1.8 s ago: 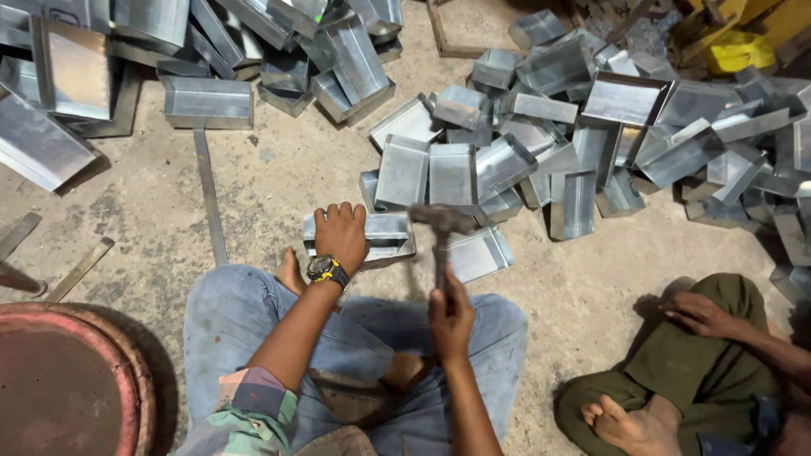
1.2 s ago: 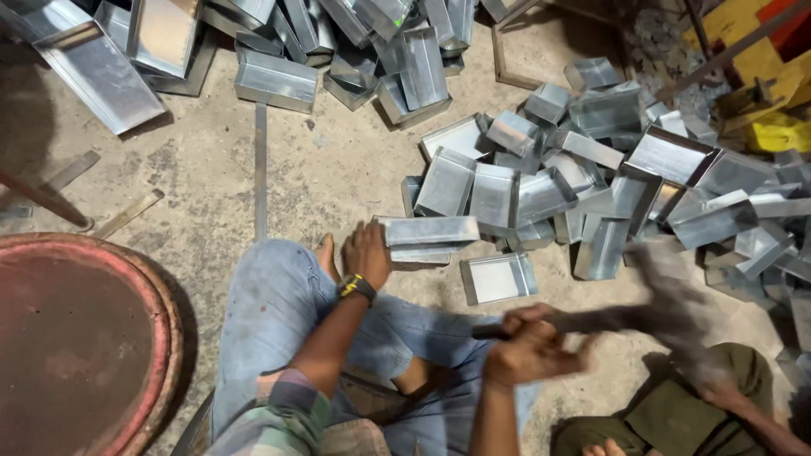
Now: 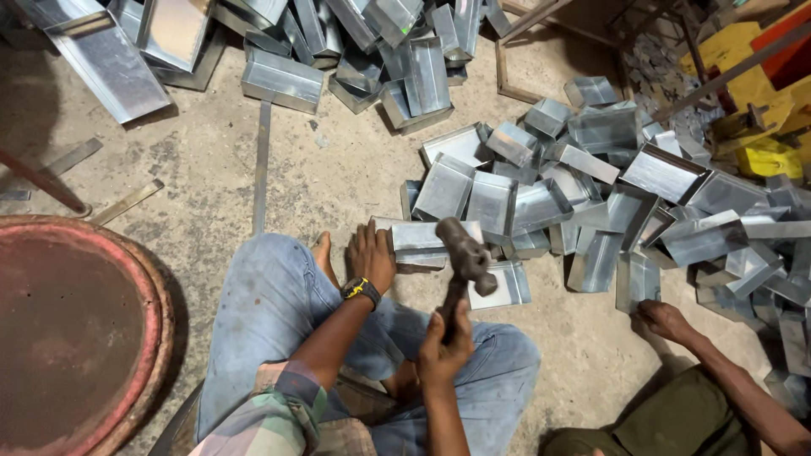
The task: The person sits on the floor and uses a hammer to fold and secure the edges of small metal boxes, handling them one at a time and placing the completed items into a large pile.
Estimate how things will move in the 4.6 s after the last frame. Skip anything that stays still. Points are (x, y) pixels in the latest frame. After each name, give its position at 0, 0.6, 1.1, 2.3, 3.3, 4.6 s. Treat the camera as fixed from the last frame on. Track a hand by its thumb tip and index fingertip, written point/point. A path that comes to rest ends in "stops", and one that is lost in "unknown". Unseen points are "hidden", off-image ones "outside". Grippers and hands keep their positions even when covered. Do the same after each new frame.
ball-peen hammer: (460, 272) (570, 263) (503, 252) (444, 246) (462, 287) (465, 273)
small sheet-metal box: (422, 241) (416, 237) (427, 235) (424, 230) (401, 255) (438, 39)
left hand: (391, 251)/(382, 230) (420, 227)/(422, 220) (422, 231)/(430, 220) (396, 252)/(391, 232) (386, 285)/(392, 303) (430, 97)/(439, 101)
right hand: (438, 313)/(459, 295) (530, 323)/(566, 299) (498, 309)/(514, 281) (439, 300)/(452, 279) (451, 321)/(465, 301) (457, 304)/(467, 286)

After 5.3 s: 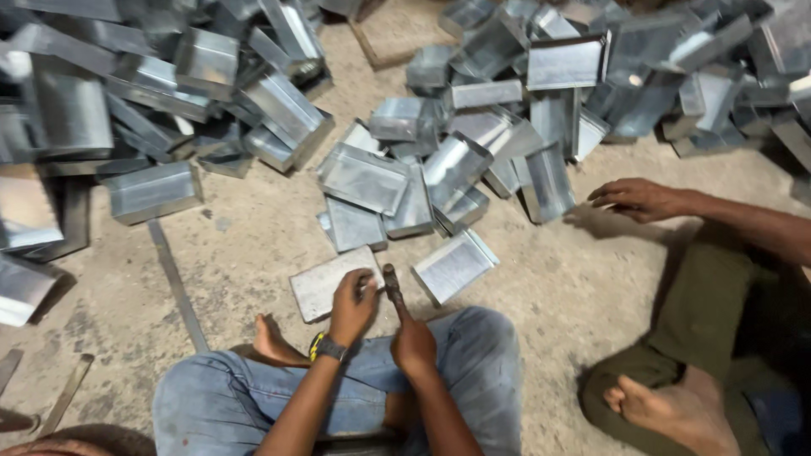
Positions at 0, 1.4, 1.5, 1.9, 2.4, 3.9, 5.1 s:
ball-peen hammer: (395, 294) (393, 292) (397, 296) (401, 293) (406, 289) (406, 272) (414, 260)
small sheet-metal box: (365, 179) (363, 176) (360, 178) (337, 285) (339, 287) (324, 260) (324, 285)
left hand: (372, 283)/(368, 276) (386, 210)/(386, 207) (380, 206)/(381, 203) (390, 284)/(390, 276) (305, 288)/(293, 281) (335, 264)/(300, 229) (322, 290)/(309, 271)
right hand: (406, 331)/(403, 300) (402, 337)/(401, 298) (403, 339)/(400, 296) (393, 325)/(399, 303) (407, 316)/(416, 306) (407, 319)/(416, 297) (419, 295)/(429, 279)

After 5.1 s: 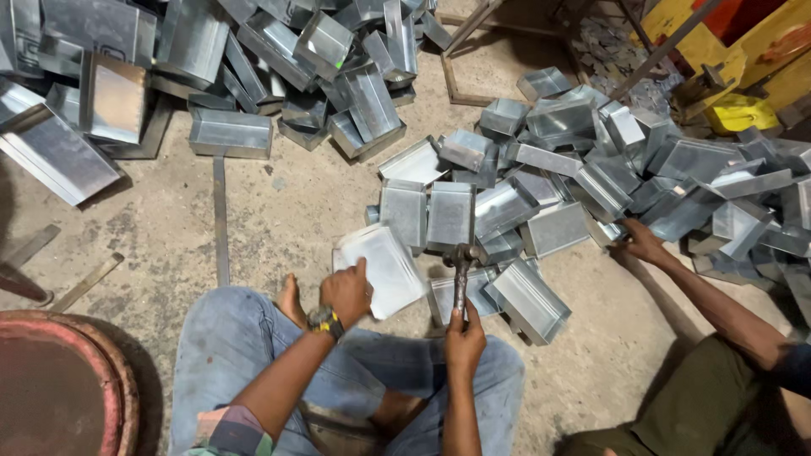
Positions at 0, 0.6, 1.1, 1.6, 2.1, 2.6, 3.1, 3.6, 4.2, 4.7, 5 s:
ball-peen hammer: (460, 275) (464, 261) (468, 269) (462, 274) (647, 327) (528, 275) (508, 281) (447, 273) (456, 268) (397, 271) (443, 254)
small sheet-metal box: (380, 270) (383, 243) (383, 280) (383, 272) (382, 260) (384, 262) (387, 264) (394, 263) (399, 263) stops
left hand: (369, 275)/(362, 255) (392, 255)/(369, 211) (391, 302)/(371, 251) (374, 248)/(375, 250) (391, 270)/(385, 247) (390, 273)/(387, 252) (374, 273)/(368, 237) (359, 276)/(347, 253) (365, 278)/(352, 255) stops
right hand: (456, 308)/(468, 297) (451, 300)/(466, 279) (454, 316)/(469, 290) (460, 320)/(471, 301) (548, 327)/(555, 299) (507, 326)/(510, 304) (495, 332)/(504, 309) (427, 309)/(438, 296) (425, 312)/(446, 284) (397, 309)/(413, 278) (424, 309)/(448, 271)

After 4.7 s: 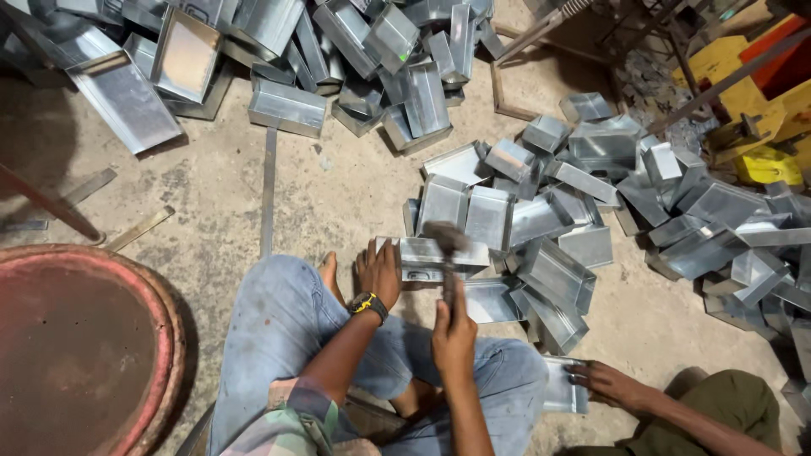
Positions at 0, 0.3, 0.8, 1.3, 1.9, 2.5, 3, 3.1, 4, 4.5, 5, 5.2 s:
ball-peen hammer: (449, 260) (506, 251) (456, 233) (479, 259) (522, 283) (496, 257) (500, 258) (513, 262) (479, 269) (649, 266) (455, 248) (462, 264)
small sheet-metal box: (432, 257) (433, 258) (433, 247) (430, 247) (438, 255) (436, 240) (438, 237) (436, 238) (413, 246) (448, 250) (450, 241) (443, 246)
left hand: (398, 264)/(391, 236) (400, 262)/(393, 236) (402, 260)/(394, 234) (402, 263)/(392, 233) (395, 244)/(392, 220) (428, 231)/(429, 226) (411, 237)/(419, 208) (402, 244)/(388, 212) (414, 243)/(418, 233) (416, 262)/(410, 238) (413, 256)/(410, 236) (410, 254)/(407, 236)
right hand: (444, 296)/(463, 269) (480, 300)/(508, 267) (463, 291)/(476, 258) (460, 313)/(481, 289) (501, 324)/(525, 299) (491, 302)/(506, 267) (494, 305)/(510, 279) (504, 310)/(522, 283) (469, 316)/(485, 300) (578, 330)/(635, 303) (460, 305)/(471, 274) (457, 319)/(472, 291)

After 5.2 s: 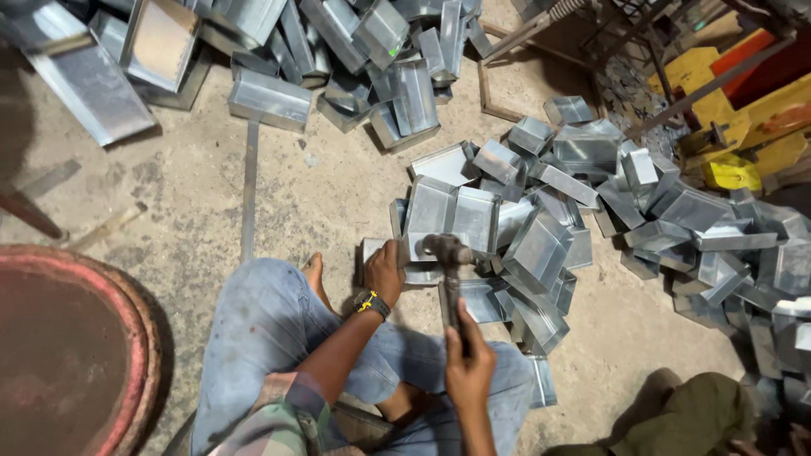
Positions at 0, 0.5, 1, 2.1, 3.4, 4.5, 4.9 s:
ball-peen hammer: (451, 275) (588, 288) (487, 298) (460, 290) (457, 296) (436, 296) (463, 296)
small sheet-metal box: (431, 256) (404, 262) (406, 261) (412, 263) outside hidden hidden
left hand: (398, 264)/(395, 246) (415, 281)/(412, 252) (409, 267)/(413, 250) (381, 272)/(378, 259) (376, 197)/(352, 194) (407, 244)/(411, 238) (415, 223)/(418, 221)
right hand: (446, 331)/(461, 302) (533, 328)/(568, 317) (469, 349)/(486, 326) (440, 335)/(458, 313) (446, 320)/(462, 306) (432, 328)/(440, 319) (456, 326)/(463, 319)

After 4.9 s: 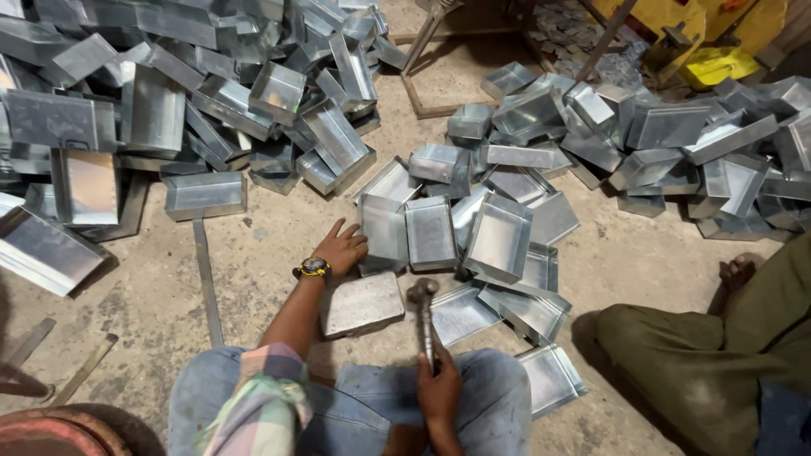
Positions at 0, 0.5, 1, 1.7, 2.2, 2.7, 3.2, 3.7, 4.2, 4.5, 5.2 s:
ball-peen hammer: (424, 319) (430, 315) (428, 299) (419, 298) (447, 307) (421, 298) (428, 292) (441, 312) (452, 281) (434, 290) (427, 301)
small sheet-metal box: (383, 232) (354, 282) (368, 283) (366, 309) (373, 306) (360, 282) (360, 319) (363, 307) (352, 298) stops
left hand: (359, 258)/(364, 254) (399, 308)/(391, 296) (370, 286)/(354, 250) (369, 312)/(349, 277) (372, 326)/(364, 296) (376, 293)/(351, 249) (373, 340)/(352, 287) (348, 283)/(354, 279) (360, 303)/(350, 281) (356, 303)/(350, 282) (350, 303)/(346, 281)
right hand: (424, 354)/(432, 342) (428, 354)/(435, 341) (427, 346)/(439, 319) (425, 342)/(434, 317) (442, 348)/(456, 323) (427, 342)/(437, 315) (424, 348)/(436, 319) (440, 357)/(453, 330) (436, 338)/(454, 306) (437, 349)/(451, 319) (427, 347)/(438, 315)

